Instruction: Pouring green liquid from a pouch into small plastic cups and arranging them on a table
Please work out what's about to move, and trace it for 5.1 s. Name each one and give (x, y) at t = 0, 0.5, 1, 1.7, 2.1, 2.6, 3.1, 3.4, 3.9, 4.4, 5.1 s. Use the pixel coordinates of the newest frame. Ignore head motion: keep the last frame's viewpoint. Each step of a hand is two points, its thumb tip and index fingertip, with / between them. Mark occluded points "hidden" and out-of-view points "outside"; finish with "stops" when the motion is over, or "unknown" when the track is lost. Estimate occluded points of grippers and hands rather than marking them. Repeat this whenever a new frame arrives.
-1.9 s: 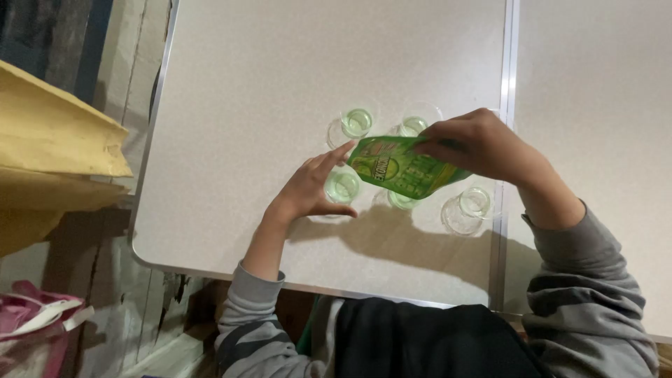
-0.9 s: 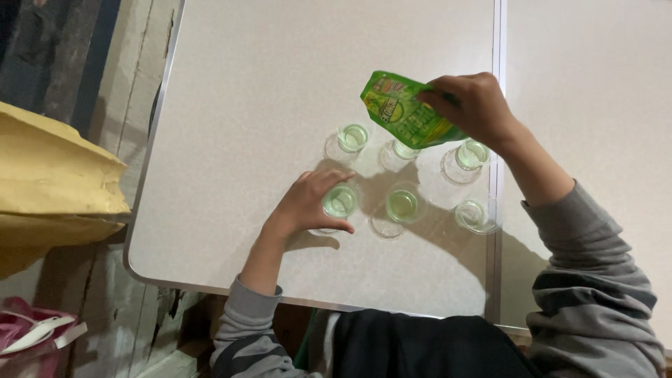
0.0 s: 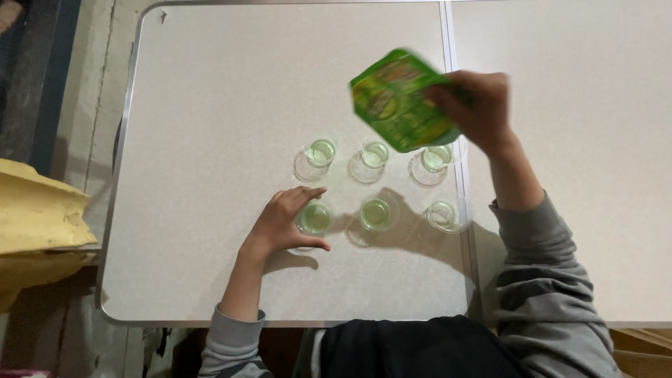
green dish soap pouch: (403, 101) (452, 108) (444, 123) (470, 94) (520, 114) (513, 136) (531, 121) (548, 111) (523, 131) (534, 142) (551, 139)
left hand: (330, 253)/(329, 188) (328, 251)/(325, 189) (327, 254)/(326, 194) (324, 250)/(321, 188) (322, 248)/(316, 185) (322, 246)/(314, 180) (320, 242)/(308, 177) (320, 239)/(309, 177) (320, 242)/(311, 179) (319, 244)/(309, 176) (320, 246)/(313, 180)
right hand: (429, 89)/(432, 90) (476, 93)/(477, 93) (456, 110)/(464, 108) (499, 82)/(501, 84) (538, 101)/(543, 98) (524, 124)/(530, 123) (542, 133)/(549, 124) (565, 118)/(567, 124) (538, 130)/(557, 134) (539, 139)/(583, 102) (560, 133)/(635, 88)

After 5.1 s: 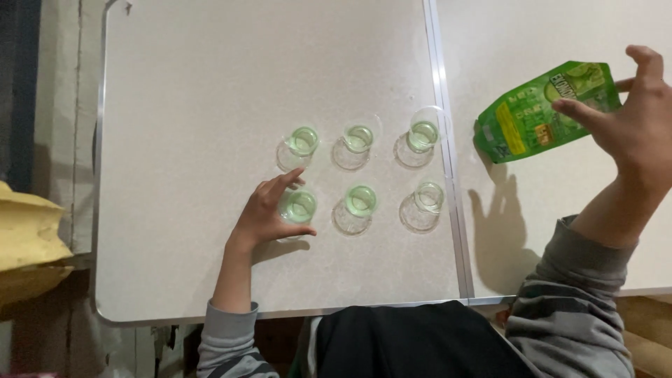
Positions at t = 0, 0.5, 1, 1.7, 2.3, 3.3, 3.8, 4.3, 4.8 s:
small clear plastic cup: (425, 132) (425, 132) (425, 132) (425, 132) (429, 134) (458, 160) (465, 166) (462, 175) (463, 176)
right hand: (556, 104)/(633, 50) (568, 100)/(633, 55) (553, 99)/(604, 58) (443, 167)/(432, 104) (431, 159)/(421, 113) (474, 181)/(439, 143) (487, 183)/(439, 162) (491, 185)/(425, 165) (488, 188)/(423, 167)

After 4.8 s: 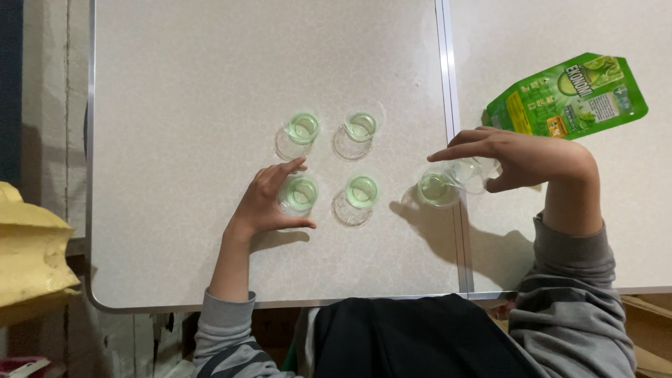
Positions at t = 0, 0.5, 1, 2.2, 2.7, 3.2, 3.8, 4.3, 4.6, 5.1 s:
small clear plastic cup: (468, 171) (472, 167) (438, 119) (435, 126) stops
small clear plastic cup: (437, 188) (437, 188) (437, 188) (430, 189) (405, 181) (387, 166) (377, 164) (379, 161) (381, 162) (431, 189)
right hand: (493, 183)/(428, 161) (491, 181)/(440, 156) (437, 144)/(441, 72) (449, 212)/(419, 163) (413, 213)/(389, 155) (398, 193)/(374, 151) (391, 177)/(369, 156) (391, 172)/(365, 165) (385, 177)/(366, 160) (458, 209)/(428, 161)

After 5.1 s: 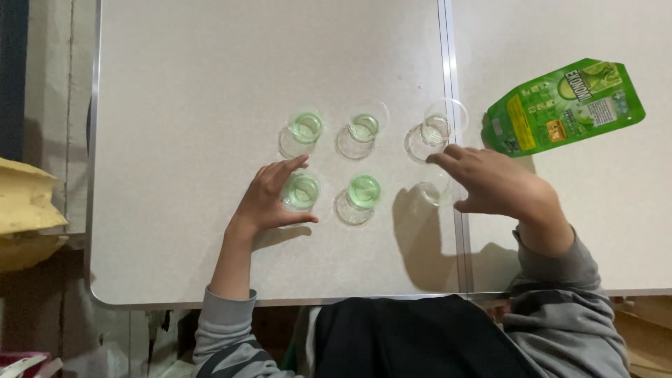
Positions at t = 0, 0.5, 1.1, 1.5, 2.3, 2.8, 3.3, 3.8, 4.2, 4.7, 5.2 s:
small clear plastic cup: (434, 189) (437, 193) (418, 212) stops
small clear plastic cup: (363, 191) (363, 191) (363, 191) (367, 195) (335, 179) (313, 178) (305, 181) (302, 181) (302, 181) (313, 180) (373, 197)
left hand: (317, 223)/(308, 156) (314, 222)/(306, 155) (313, 215)/(299, 151) (308, 212)/(293, 148) (317, 223)/(303, 150) (321, 226)/(302, 160) (319, 227)/(305, 159) (319, 227)/(303, 162) (319, 226)/(304, 161) (318, 231)/(302, 162) (316, 233)/(307, 159)
right hand: (461, 208)/(431, 161) (456, 228)/(429, 155) (396, 223)/(340, 183) (390, 213)/(349, 185) (348, 197)/(305, 155) (334, 189)/(285, 166) (334, 187)/(283, 178) (330, 179)/(283, 179) (328, 173)/(279, 177) (332, 182)/(283, 171) (396, 216)/(365, 181)

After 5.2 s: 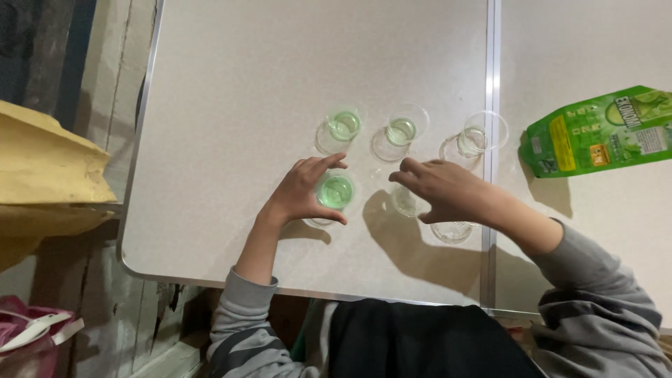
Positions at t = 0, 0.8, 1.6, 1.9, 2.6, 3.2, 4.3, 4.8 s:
small clear plastic cup: (344, 124) (344, 124) (352, 137) (365, 140) (422, 106) (438, 96) (439, 96) (449, 91)
left hand: (346, 227)/(346, 153) (344, 224)/(346, 165) (344, 228)/(345, 166) (343, 231)/(344, 168) (345, 228)/(346, 169) (344, 226)/(346, 168) stops
right hand: (428, 220)/(401, 182) (413, 224)/(397, 156) (365, 159)/(341, 107) (378, 165)/(355, 116) (422, 138)/(411, 71) (438, 129)/(430, 67) (440, 126)/(428, 62) (445, 121)/(440, 51)

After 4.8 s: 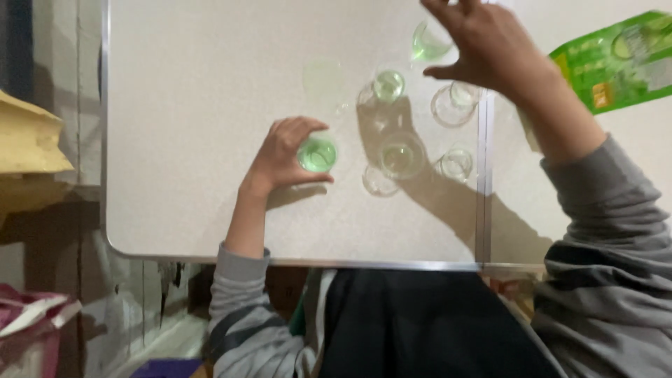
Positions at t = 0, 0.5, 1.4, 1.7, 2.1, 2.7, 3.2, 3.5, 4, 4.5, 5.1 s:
small clear plastic cup: (433, 40) (420, 40) (407, 46) (409, 43) (407, 41) (340, 72) (319, 88) (319, 95) stops
small clear plastic cup: (388, 85) (388, 85) (388, 85) (388, 85) (388, 85) (388, 85) (388, 85) (388, 85) (388, 88) (389, 89) (329, 122)
left hand: (333, 185)/(326, 132) (335, 199)/(333, 132) stops
right hand: (431, 76)/outside (419, 71)/(403, 3) (423, 28)/(393, 14) (421, 19)/(395, 10) (422, 18)/(389, 11) (353, 106)/(324, 43) (334, 121)/(306, 65) (340, 124)/(307, 65) (409, 124)/(385, 58) (402, 119)/(381, 64) (359, 146)/(323, 103)

